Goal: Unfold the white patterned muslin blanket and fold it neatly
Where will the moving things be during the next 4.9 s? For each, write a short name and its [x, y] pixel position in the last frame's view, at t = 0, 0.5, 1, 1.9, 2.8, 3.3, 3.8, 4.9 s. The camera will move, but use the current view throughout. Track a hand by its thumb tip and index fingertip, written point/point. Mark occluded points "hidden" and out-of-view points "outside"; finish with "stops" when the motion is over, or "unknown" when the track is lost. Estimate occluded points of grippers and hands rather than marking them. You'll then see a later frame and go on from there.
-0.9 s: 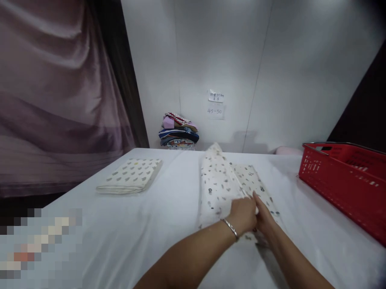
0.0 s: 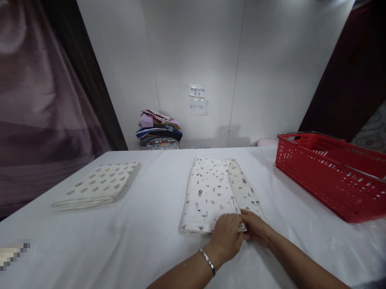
white patterned muslin blanket: [216, 191] [226, 190] [225, 192] [225, 192] [223, 194] [218, 199] [207, 204] [206, 201]
left hand: [243, 234]/[243, 227] [222, 226]/[222, 213] [213, 228]/[217, 222] [207, 224]/[211, 220] [201, 231]/[204, 229] [179, 217]/[185, 214] [198, 261]/[202, 240] [206, 241]/[210, 241]
right hand: [235, 218]/[235, 216] [253, 200]/[251, 196] [260, 213]/[262, 210] [265, 210]/[270, 214] [265, 222]/[271, 229] [245, 235]/[254, 247] [237, 225]/[245, 234] [232, 167]/[232, 169]

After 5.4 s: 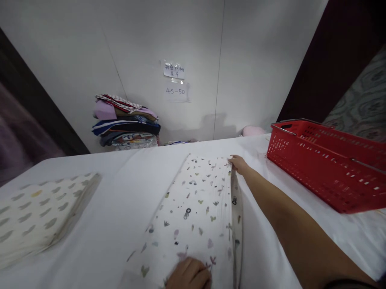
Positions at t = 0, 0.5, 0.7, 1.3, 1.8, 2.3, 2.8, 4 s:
white patterned muslin blanket: [197, 212] [198, 209] [199, 210] [198, 208] [198, 208] [199, 208] [203, 209] [174, 200]
right hand: [227, 162]/[227, 160] [229, 160]/[231, 158] [228, 164]/[232, 158] [229, 169]/[229, 156] [228, 167]/[228, 156] [229, 167]/[229, 155] [234, 173]/[234, 160] [229, 199]/[234, 198]

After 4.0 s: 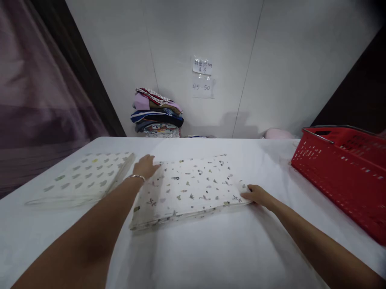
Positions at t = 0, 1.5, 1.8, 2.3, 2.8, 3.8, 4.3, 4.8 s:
white patterned muslin blanket: [190, 186] [180, 209] [178, 206] [177, 206] [176, 209] [178, 209] [181, 202] [182, 200]
left hand: [158, 165]/[155, 159] [203, 266]/[208, 244] [242, 260]/[241, 249] [240, 247]/[236, 249] [244, 253]/[245, 249] [239, 263]/[245, 253] [240, 263]/[247, 252] [241, 259]/[244, 254]
right hand: [241, 196]/[247, 197] [253, 238]/[251, 230] [255, 253]/[252, 237] [247, 241]/[243, 245] [251, 262]/[253, 266] [254, 262]/[255, 265] [241, 191]/[238, 179] [242, 176]/[236, 173]

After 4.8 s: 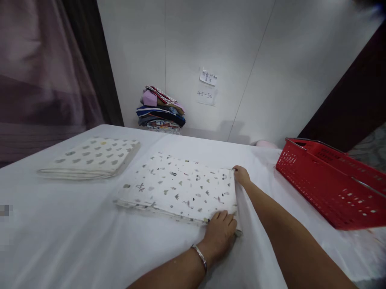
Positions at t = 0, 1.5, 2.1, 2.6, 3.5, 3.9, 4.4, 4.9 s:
white patterned muslin blanket: [183, 186] [192, 186] [186, 188] stops
left hand: [232, 231]/[235, 228] [237, 232]/[237, 229] [177, 217]/[180, 212] [178, 210]/[181, 211] [186, 219]/[190, 220] [188, 217]/[189, 219] [185, 214]/[188, 215] [188, 216]/[189, 218]
right hand: [236, 171]/[231, 169] [224, 200]/[221, 194] [208, 210]/[204, 206] [202, 217]/[196, 216] [204, 215]/[196, 214] [200, 220]/[195, 219] [200, 214]/[197, 214] [200, 213]/[197, 214]

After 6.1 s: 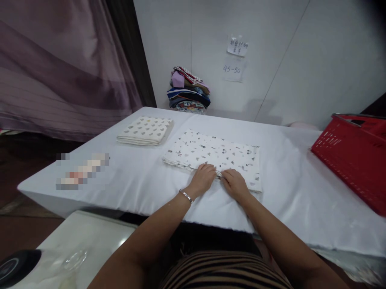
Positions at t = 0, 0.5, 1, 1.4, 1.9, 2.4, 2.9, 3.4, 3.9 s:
right hand: [222, 178]/[219, 175] [224, 175]/[221, 177] [224, 176]/[220, 176] [223, 176]/[220, 176] [223, 175]/[221, 176] [222, 179]/[220, 176] [227, 180]/[222, 175] [257, 190]/[252, 180] [240, 182]/[237, 180]

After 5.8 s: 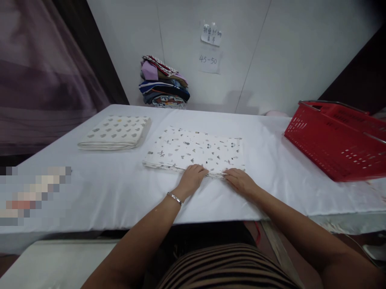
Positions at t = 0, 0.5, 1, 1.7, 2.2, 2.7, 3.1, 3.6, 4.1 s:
left hand: [203, 175]/[208, 173] [203, 175]/[208, 173] [208, 175]/[215, 173] [217, 177]/[218, 177] [217, 178]/[217, 179] [216, 177]/[219, 178] [213, 176]/[218, 177] [214, 175]/[219, 177] [212, 177]/[215, 177]
right hand: [227, 180]/[223, 180] [228, 179]/[225, 179] [228, 179]/[225, 179] [230, 178]/[226, 174] [230, 179]/[224, 179] [238, 183]/[230, 175] [254, 175]/[252, 181] [244, 173]/[250, 178] [239, 179]/[248, 182]

